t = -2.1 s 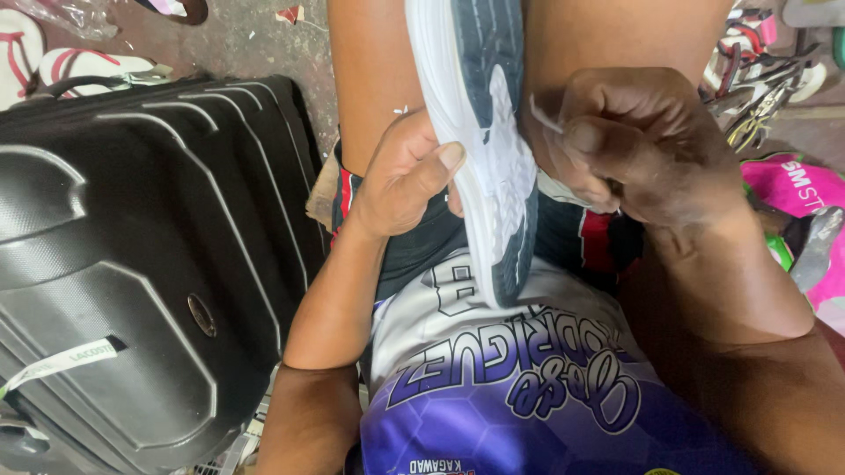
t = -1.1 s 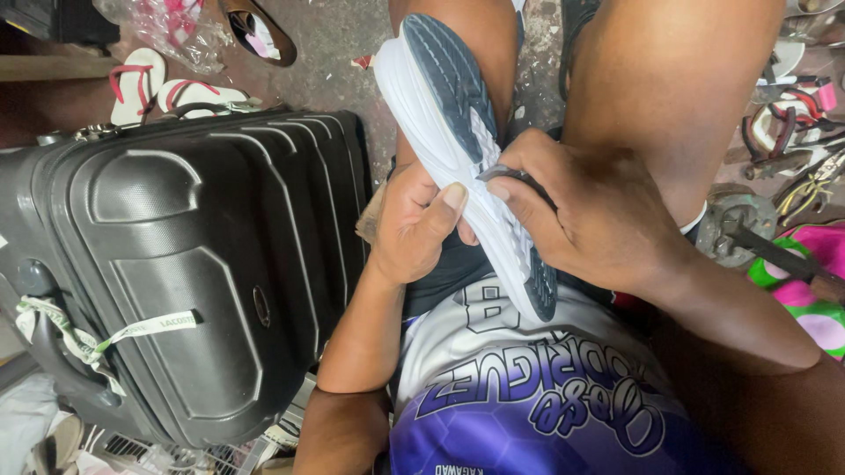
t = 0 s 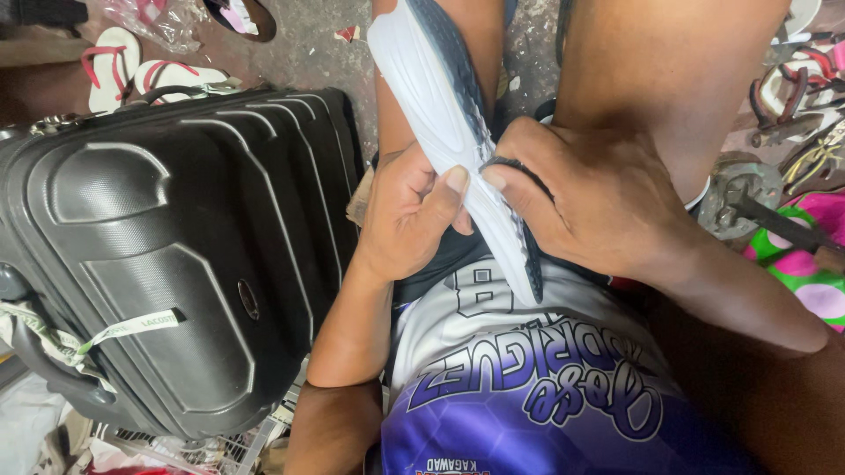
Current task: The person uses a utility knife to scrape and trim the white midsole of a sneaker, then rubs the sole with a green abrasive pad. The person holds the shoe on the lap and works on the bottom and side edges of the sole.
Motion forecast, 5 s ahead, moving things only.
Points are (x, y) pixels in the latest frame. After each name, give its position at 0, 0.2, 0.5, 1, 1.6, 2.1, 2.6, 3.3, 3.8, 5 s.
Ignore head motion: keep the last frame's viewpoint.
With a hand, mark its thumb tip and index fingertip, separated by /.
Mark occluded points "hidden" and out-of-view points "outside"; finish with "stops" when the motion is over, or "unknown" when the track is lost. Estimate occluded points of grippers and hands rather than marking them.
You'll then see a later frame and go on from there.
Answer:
white and blue-gray sneaker sole: (459, 152) (468, 155) (483, 160) (491, 161) (473, 163) (476, 164) (479, 164) (492, 164) (497, 165) (489, 182)
small dark utility knife: (518, 172) (533, 179) (551, 187) (562, 194) (535, 184) (535, 187) (524, 180) (532, 184) (540, 188) (649, 199)
left hand: (457, 173)/(480, 169) (466, 179)/(484, 176) (479, 192)/(498, 194) (483, 191)/(508, 191) (467, 184)/(487, 182) (475, 184)/(494, 181) (482, 186)/(499, 181) (495, 183)/(513, 183) (504, 193)/(514, 180) (445, 184)/(484, 183)
right hand: (491, 179)/(518, 162) (493, 178)/(524, 172) (506, 194)/(527, 194) (514, 201)/(540, 202) (512, 194)/(528, 178) (508, 195)/(527, 180) (515, 200)/(531, 180) (526, 203)/(553, 187) (539, 205)/(560, 188) (644, 136)/(624, 146)

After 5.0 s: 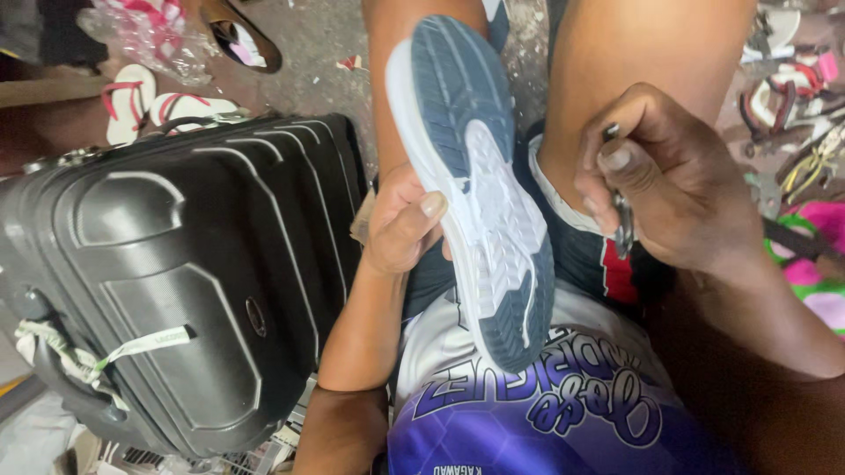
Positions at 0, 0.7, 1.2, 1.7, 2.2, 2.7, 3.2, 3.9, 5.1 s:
white and blue-gray sneaker sole: (475, 195) (478, 221) (444, 181) (401, 105) (425, 107) outside outside outside outside
small dark utility knife: (619, 205) (494, 186) (569, 166) (579, 160) (630, 103) hidden hidden hidden hidden
lime green pad: hidden hidden hidden hidden hidden hidden (663, 27) (678, 52) outside
left hand: (433, 199)/(471, 197) (455, 209)/(499, 199) (396, 199)/(438, 159) (404, 159)/(376, 85) (275, 128)/(298, 64) outside outside outside (473, 105)/(467, 15)
right hand: (609, 148)/(594, 157) (491, 188)/(504, 174) (547, 180)/(542, 161) (505, 197)/(506, 135) (551, 162)/(539, 87) outside (639, 39)/(637, 61) (638, 54)/(675, 38) outside

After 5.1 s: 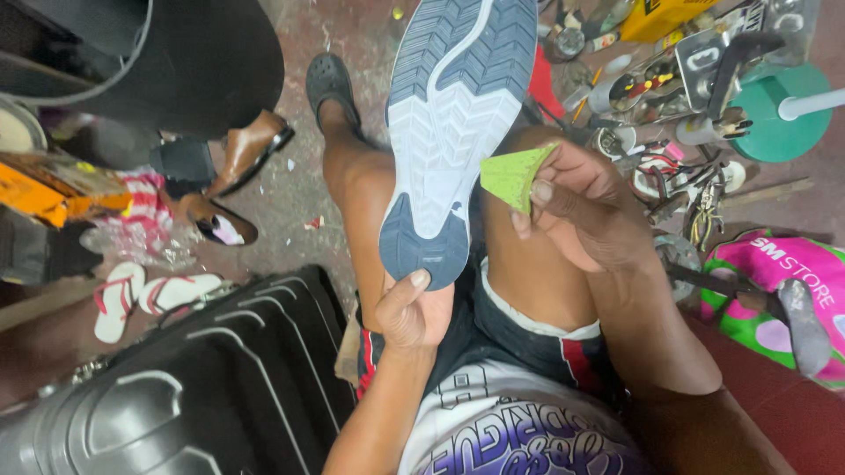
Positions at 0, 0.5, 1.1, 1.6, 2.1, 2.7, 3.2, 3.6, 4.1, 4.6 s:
white and blue-gray sneaker sole: (449, 132) (447, 151) (448, 172) (444, 185) (451, 193) (464, 205) (448, 207) (426, 210) (413, 211) (420, 221)
lime green pad: (515, 175) (473, 209) (469, 226) (462, 230) (462, 240) (468, 251) (462, 244) (428, 251) (413, 255) (422, 254)
left hand: (422, 279)/(408, 200) (427, 302)/(409, 221) (452, 303)/(402, 211) (442, 267)/(411, 230) (440, 280)/(421, 223) (446, 259)/(433, 225) (437, 251)/(428, 210) (394, 246)/(437, 212) (389, 241)/(430, 216) (393, 242)/(437, 212)
right hand: (536, 191)/(520, 174) (491, 223)/(483, 212) (486, 234)/(491, 221) (469, 244)/(466, 211) (471, 253)/(458, 214) (475, 265)/(457, 224) (479, 246)/(459, 216) (473, 270)/(443, 253) (425, 297)/(430, 269) (439, 278)/(444, 268)

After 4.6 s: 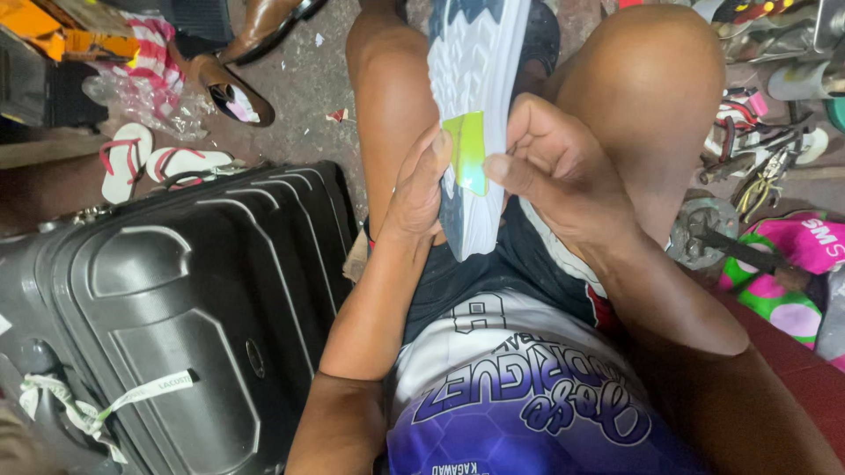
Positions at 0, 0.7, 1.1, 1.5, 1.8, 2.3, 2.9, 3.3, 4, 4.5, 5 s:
white and blue-gray sneaker sole: (473, 106) (466, 107) (484, 79) (497, 78) (486, 81) (479, 82) (484, 93) (494, 94) (501, 105) (493, 106) (484, 97)
lime green pad: (466, 149) (460, 157) (502, 145) (509, 135) (500, 138) (501, 138) (502, 126) (506, 139) (510, 162) (505, 157) (506, 135)
left hand: (435, 131)/(483, 111) (433, 143)/(480, 115) (485, 142)/(471, 90) (497, 139)/(480, 102) (488, 145)/(476, 100) (488, 142)/(479, 103) (489, 137)/(486, 113) (494, 149)/(486, 108) (497, 154)/(490, 115) (498, 154)/(492, 113) (492, 137)/(489, 104)
right hand: (493, 165)/(497, 158) (481, 185)/(494, 165) (531, 122)/(510, 103) (523, 122)/(507, 86) (513, 131)/(498, 87) (511, 124)/(488, 90) (505, 141)/(495, 118) (510, 151)/(496, 114) (521, 157)/(509, 109) (514, 142)/(503, 95) (500, 148)/(483, 100)

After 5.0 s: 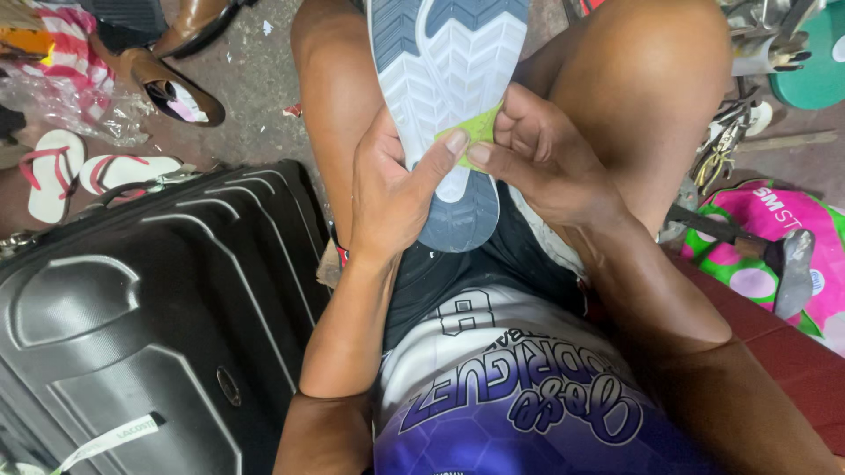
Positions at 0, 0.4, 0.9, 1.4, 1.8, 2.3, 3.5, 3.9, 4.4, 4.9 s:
white and blue-gray sneaker sole: (446, 92) (452, 87) (444, 91) (456, 90) (456, 87) (467, 90) (480, 111) (493, 110) (443, 93) (447, 108)
lime green pad: (473, 133) (473, 147) (471, 138) (486, 121) (485, 142) (490, 146) (491, 178) (485, 191) (472, 149) (475, 134)
left hand: (459, 136)/(451, 99) (461, 146)/(450, 103) (450, 139)/(452, 92) (464, 130)/(465, 88) (456, 160)/(449, 106) (466, 153)/(455, 104) (470, 184)/(457, 128) (472, 194)/(447, 119) (456, 157)/(444, 108) (452, 141)/(453, 106)
right hand: (468, 149)/(445, 95) (484, 141)/(459, 98) (480, 134)/(455, 92) (487, 144)/(457, 101) (490, 161)/(465, 104) (489, 163)/(475, 99) (502, 176)/(489, 116) (501, 178)/(484, 135) (488, 152)/(469, 87) (477, 150)/(455, 98)

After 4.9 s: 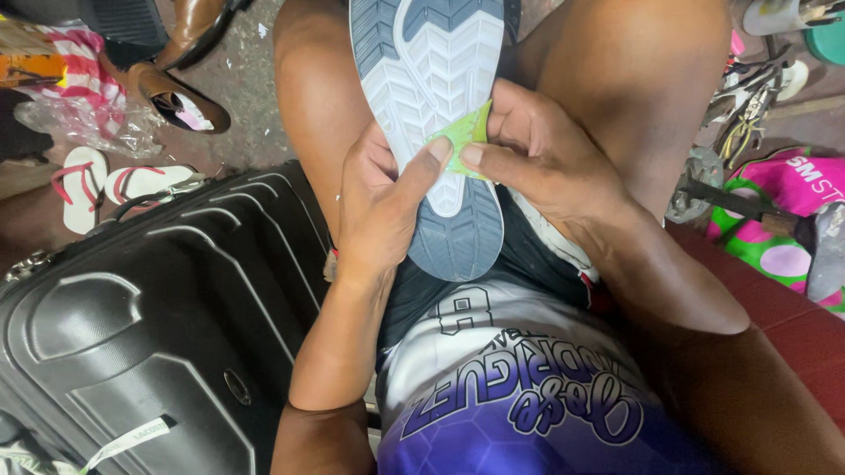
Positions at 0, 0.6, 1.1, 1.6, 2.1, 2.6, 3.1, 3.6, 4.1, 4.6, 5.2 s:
white and blue-gray sneaker sole: (433, 112) (418, 114) (418, 87) (413, 78) (399, 66) (423, 72) (399, 14) (442, 39) (444, 52) (435, 60) (444, 72)
lime green pad: (463, 137) (435, 154) (458, 155) (453, 128) (649, 68) (681, 20) (673, 30) (675, 101) (503, 117) (490, 115) (491, 123)
left hand: (440, 146)/(440, 109) (401, 150)/(426, 94) (435, 159)/(425, 98) (421, 136)/(415, 92) (414, 114)/(396, 51) (416, 111)/(436, 52) (464, 94)/(426, 19) (485, 127)/(447, 45) (462, 141)/(403, 24) (475, 133)/(431, 43) (417, 119)/(420, 65)
right hand: (465, 154)/(441, 101) (491, 139)/(461, 139) (473, 148)/(458, 121) (460, 136)/(484, 107) (682, 71)/(685, 51) (677, 25)/(689, 24) (672, 31)/(679, 29) (738, 87)/(712, 39) (531, 104)/(530, 75) (512, 107)/(519, 84) (507, 126)/(522, 94)

